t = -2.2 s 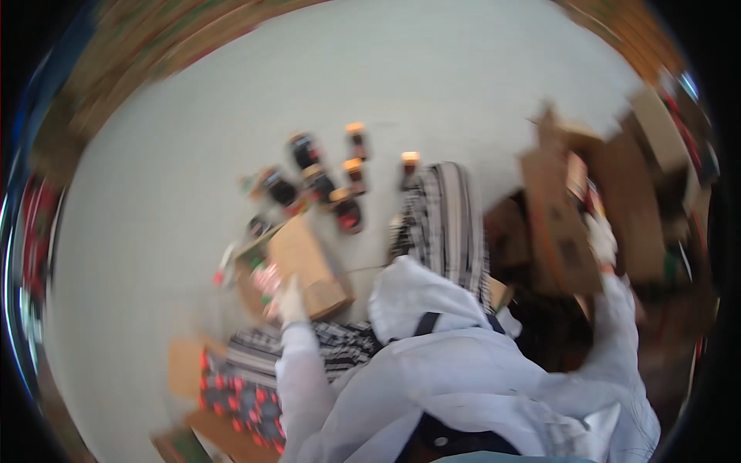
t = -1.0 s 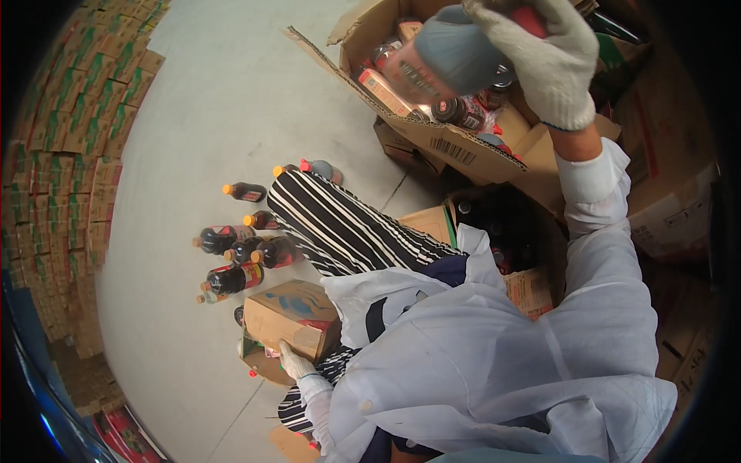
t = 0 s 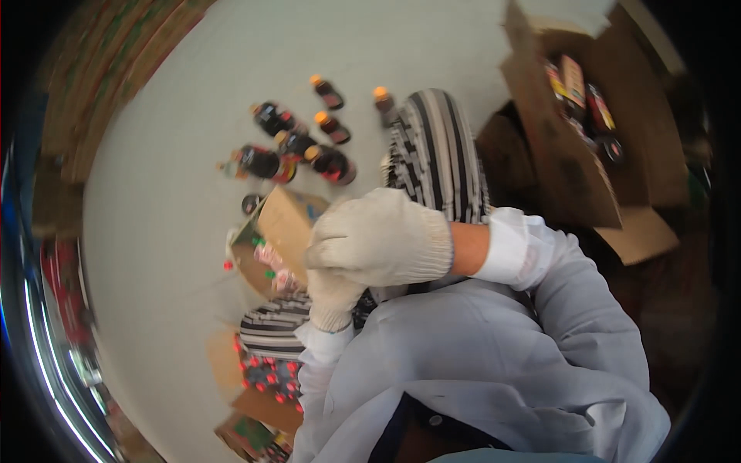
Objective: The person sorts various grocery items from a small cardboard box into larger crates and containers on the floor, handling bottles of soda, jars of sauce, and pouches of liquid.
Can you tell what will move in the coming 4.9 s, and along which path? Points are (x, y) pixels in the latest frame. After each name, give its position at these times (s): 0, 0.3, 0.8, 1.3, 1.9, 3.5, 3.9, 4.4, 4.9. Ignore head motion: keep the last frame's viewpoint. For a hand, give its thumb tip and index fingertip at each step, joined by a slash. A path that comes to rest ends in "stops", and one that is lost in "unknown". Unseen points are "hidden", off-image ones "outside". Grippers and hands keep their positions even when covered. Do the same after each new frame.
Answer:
dark jug with red cap and pink label: (367, 254) (313, 269) (348, 266) (325, 271) (264, 357) (266, 407) stops
left hand: (374, 247)/(343, 215) (348, 271)/(317, 252) (319, 262)/(293, 243) (267, 280)/(256, 266) (225, 387)/(225, 382) (356, 211)/(351, 209) (356, 223)/(352, 223) (344, 240)/(342, 235) (343, 244)/(342, 239)
right hand: (342, 261)/(324, 255) (315, 290)/(294, 288) (313, 226)/(304, 210) (348, 249)/(339, 244) (337, 250)/(329, 245) (606, 44)/(593, 16) (592, 145)/(589, 137) (581, 202)/(574, 184) (610, 182)/(617, 160)

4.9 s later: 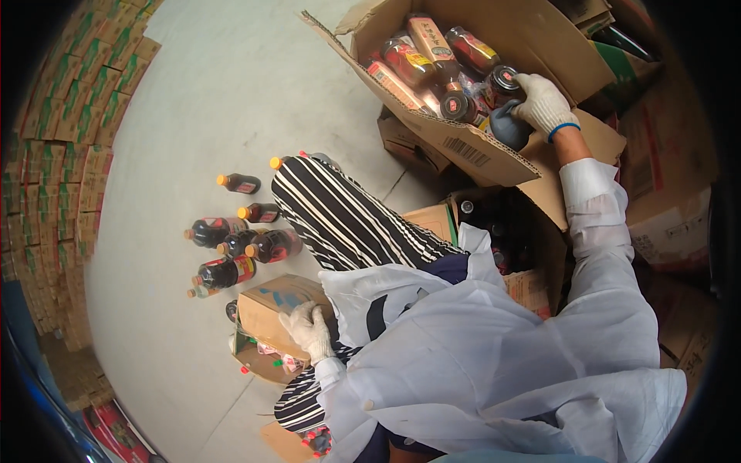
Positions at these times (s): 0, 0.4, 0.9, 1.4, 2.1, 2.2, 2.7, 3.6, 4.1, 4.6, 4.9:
soy sauce jug with red cap and yellow label: (508, 126) (506, 122) (497, 108) (284, 330) (278, 394) (280, 455) (312, 453) (335, 436) stops
left hand: (316, 310)/(314, 307) (316, 309)/(313, 306) (313, 309)/(310, 305) (303, 332)/(240, 306) (292, 413)/(271, 380) outside/(270, 437) (309, 442)/(317, 455) (258, 346)/(259, 338) (291, 314)/(283, 308) stops
right hand: (520, 112)/(516, 85) (512, 107)/(510, 97) (522, 82)/(515, 71) (307, 305)/(283, 302) (279, 330)/(265, 331) (311, 297)/(302, 300) (334, 280)/(326, 283) (299, 292)/(282, 286) (481, 97)/(480, 79) (456, 120)/(440, 104) (461, 117)/(450, 109)

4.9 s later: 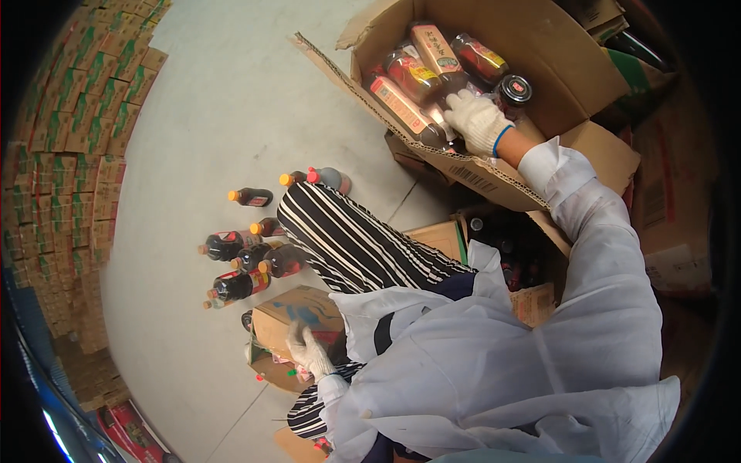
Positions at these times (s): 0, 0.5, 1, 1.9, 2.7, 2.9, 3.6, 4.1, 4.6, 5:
sauce jar with black lid and yellow-red label: (461, 137) (444, 53) (411, 253) (350, 281) (312, 312) (290, 352) (338, 430) (344, 413) (404, 450) (479, 436)
sauce jar with black lid and yellow-red label: (512, 95) (512, 95) (512, 95) (497, 97) (508, 47) (489, 173) (259, 325) (280, 337) (286, 329) (286, 332)
left hand: (305, 329)/(296, 323) (289, 284)/(241, 263) (429, 312)/(404, 229) (344, 301)/(354, 262) (291, 324)/(322, 280) (273, 371)/(295, 318) (341, 449)/(318, 416) (346, 426)/(335, 402) outside/(386, 458) (472, 454)/(475, 447)
right hand: (468, 131)/(457, 122) (464, 41)/outside (419, 278)/(378, 224) (502, 104)/(495, 82) (568, 33)/(498, 15) (603, 98)/(477, 30) (235, 311)/(226, 308) (265, 333)/(254, 333) (267, 332)/(257, 332) (271, 333)/(262, 334)

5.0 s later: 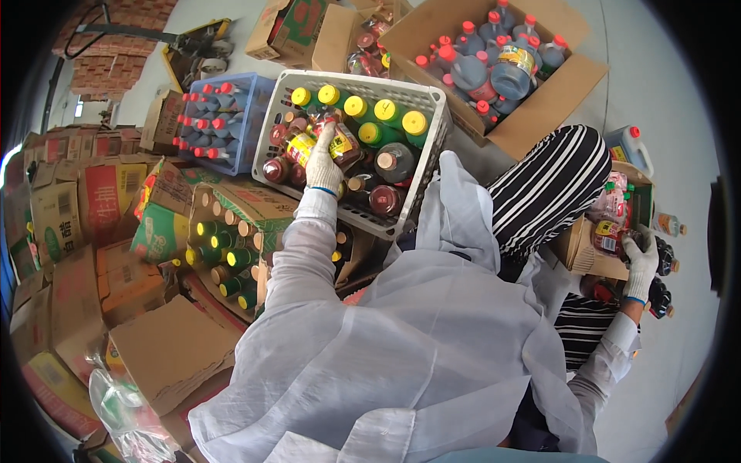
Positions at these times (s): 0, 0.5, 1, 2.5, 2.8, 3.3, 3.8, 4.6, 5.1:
sauce jar with black lid and yellow-red label: (339, 141) (340, 133) (345, 123) (330, 138) (334, 127) (348, 109) (344, 126) stops
sauce jar with black lid and yellow-red label: (301, 149) (301, 149) (301, 149) (301, 149) (301, 149) (301, 149) (305, 143) (256, 128) (292, 137)
left hand: (330, 127)/(332, 125) (355, 136)/(338, 138) (360, 136)/(331, 126) (335, 123)/(308, 118) (332, 111)/(304, 110) (327, 101)/(331, 105) (304, 136)/(273, 150) (261, 117)/(246, 131) (282, 121)/(259, 129)

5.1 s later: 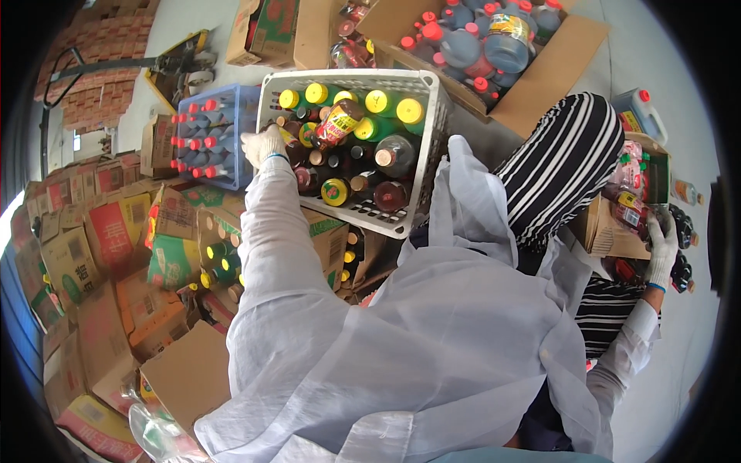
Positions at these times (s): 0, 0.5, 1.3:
sauce jar with black lid and yellow-red label: (632, 211) (641, 224) (469, 91)
left hand: (273, 128)/(252, 141) (629, 256)/(666, 186) (479, 131)/(494, 87)
right hand: (652, 215)/(657, 207) (659, 227)/(661, 208) (687, 240)/(681, 215)

